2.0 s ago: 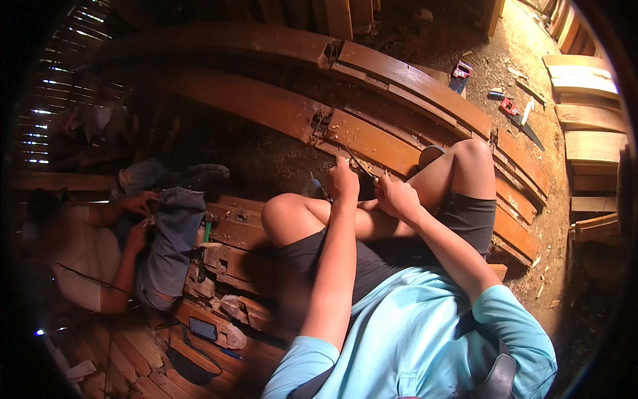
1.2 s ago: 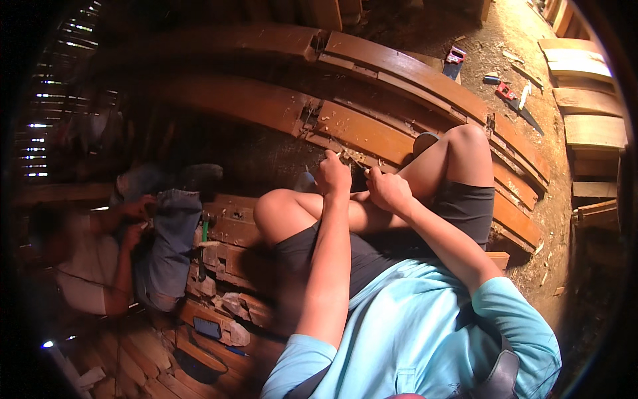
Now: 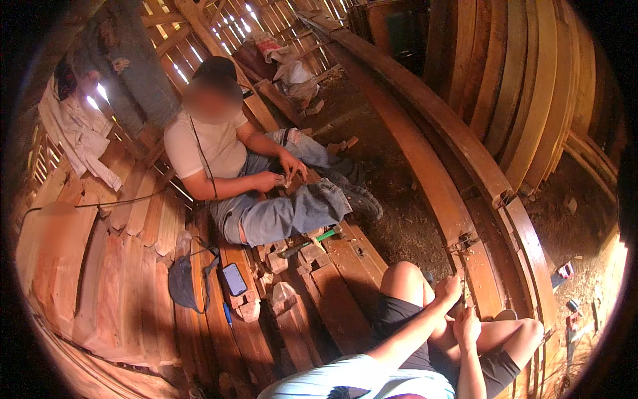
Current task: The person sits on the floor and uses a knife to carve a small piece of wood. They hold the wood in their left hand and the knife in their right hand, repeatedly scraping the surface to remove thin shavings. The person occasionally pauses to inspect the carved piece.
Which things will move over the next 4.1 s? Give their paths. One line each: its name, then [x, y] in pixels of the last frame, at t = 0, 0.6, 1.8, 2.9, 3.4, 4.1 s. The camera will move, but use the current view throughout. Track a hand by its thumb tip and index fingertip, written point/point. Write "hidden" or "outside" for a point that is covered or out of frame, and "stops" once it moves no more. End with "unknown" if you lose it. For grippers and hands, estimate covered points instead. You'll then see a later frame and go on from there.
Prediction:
curved knife with wooden handle: [464, 297] [467, 296] [468, 295] [517, 297] [466, 292] [463, 302]
right hand: [461, 312]/[466, 311] [464, 312]/[466, 314] [461, 313]/[465, 315] [489, 297]/[497, 296] [462, 314]/[466, 319] [463, 320]/[466, 325]

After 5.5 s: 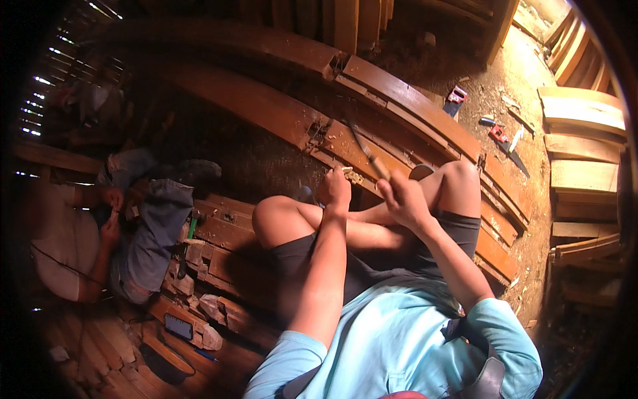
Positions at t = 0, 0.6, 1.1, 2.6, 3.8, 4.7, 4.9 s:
curved knife with wooden handle: [366, 151] [362, 183] [361, 186] [357, 184] [365, 167] [397, 140] [377, 174]
right hand: [380, 185]/[387, 181] [376, 203]/[387, 207] [374, 207]/[384, 207] [369, 205]/[378, 210] [377, 188]/[383, 195] [395, 177]/[394, 177] [377, 196]/[387, 189]

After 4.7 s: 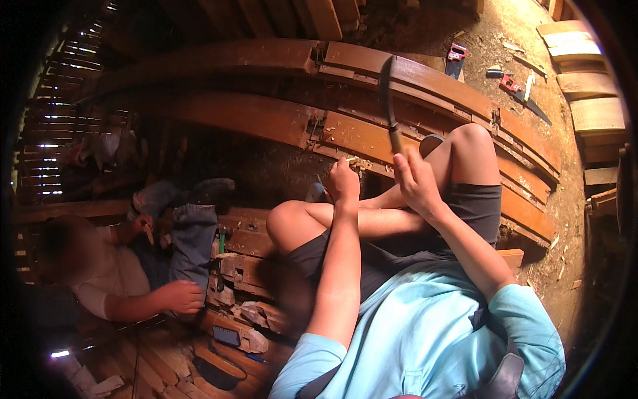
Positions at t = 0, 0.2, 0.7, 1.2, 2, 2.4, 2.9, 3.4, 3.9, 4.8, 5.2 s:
curved knife with wooden handle: [391, 118] [382, 157] [366, 167] [375, 176] [370, 178] [382, 158] [365, 176] [376, 168] [378, 155] [366, 169] [368, 159]
right hand: [397, 158]/[398, 157] [387, 180]/[396, 170] [379, 187]/[389, 191] [390, 197]/[401, 193] [383, 198]/[395, 197] [378, 182]/[387, 171] [376, 190]/[382, 203] [384, 185]/[395, 189] [388, 168]/[391, 182] [378, 188]/[392, 188] [377, 180]/[386, 173]

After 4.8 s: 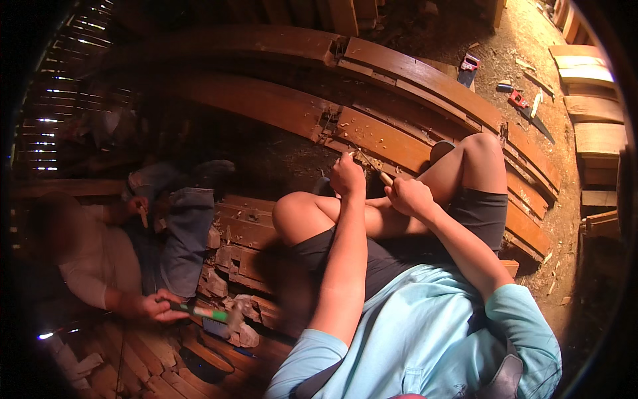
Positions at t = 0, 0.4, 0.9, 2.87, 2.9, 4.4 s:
curved knife with wooden handle: [376, 170] [380, 159] [383, 146] [428, 122] [430, 133] [385, 168]
small pale wooden peg: [352, 154] [356, 153] [353, 161] [357, 154] [358, 154] [364, 148]
left hand: [348, 159]/[350, 160] [351, 158]/[351, 159] [348, 167]/[348, 169] [353, 158]/[354, 160] [354, 158]/[355, 160] [364, 146]/[363, 153]
right hand: [386, 189]/[400, 190] [388, 181]/[396, 174] [392, 170]/[397, 178] [403, 160]/[404, 161] [403, 162]/[405, 160] [394, 187]/[408, 186]

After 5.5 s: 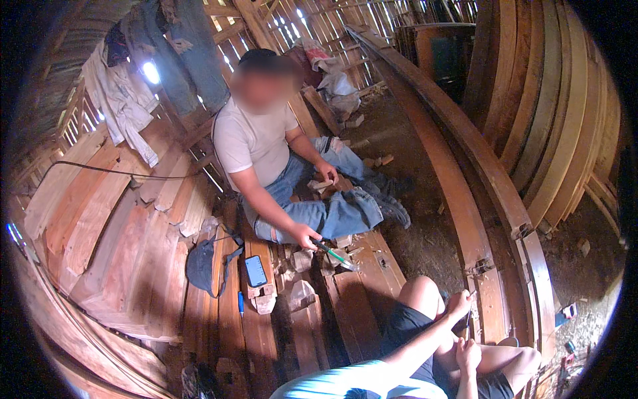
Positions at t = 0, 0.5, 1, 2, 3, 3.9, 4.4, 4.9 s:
curved knife with wooden handle: [468, 327] [458, 322] [463, 326] [482, 324] [471, 316] [522, 280] [479, 314] [471, 322]
left hand: [472, 294]/[467, 297] [470, 298]/[466, 304] [466, 297]/[463, 299] [467, 298]/[464, 299] [467, 295]/[465, 292] [461, 302]/[462, 301] stops
right hand: [461, 339]/[467, 346] [455, 341]/[461, 349] [457, 341]/[462, 348] [476, 335]/[469, 342] [465, 333]/[464, 343] [507, 307]/[503, 310] [480, 330]/[479, 337] [468, 338]/[472, 344]

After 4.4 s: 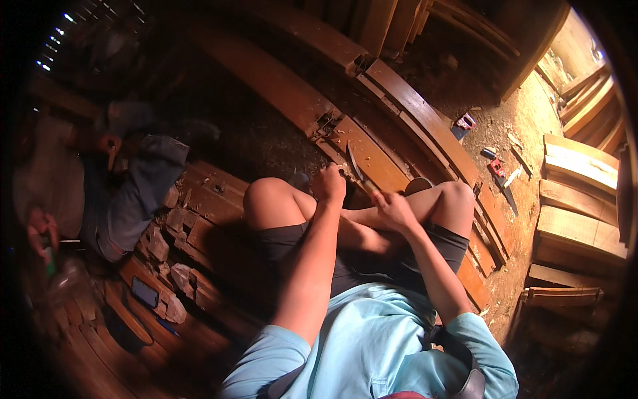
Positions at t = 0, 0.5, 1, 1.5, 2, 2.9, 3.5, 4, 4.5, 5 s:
curved knife with wooden handle: [360, 176] [359, 186] [440, 164] [360, 187] [361, 186] [360, 175] [359, 183] [358, 189] [390, 156] [354, 187]
right hand: [374, 193]/[379, 199] [367, 205]/[376, 207] [394, 181]/[402, 168] [369, 205]/[380, 209] [370, 202]/[380, 208] [374, 179]/[374, 203] [367, 205]/[377, 211] [369, 211]/[377, 213] [378, 185]/[391, 181] [362, 201]/[364, 217]

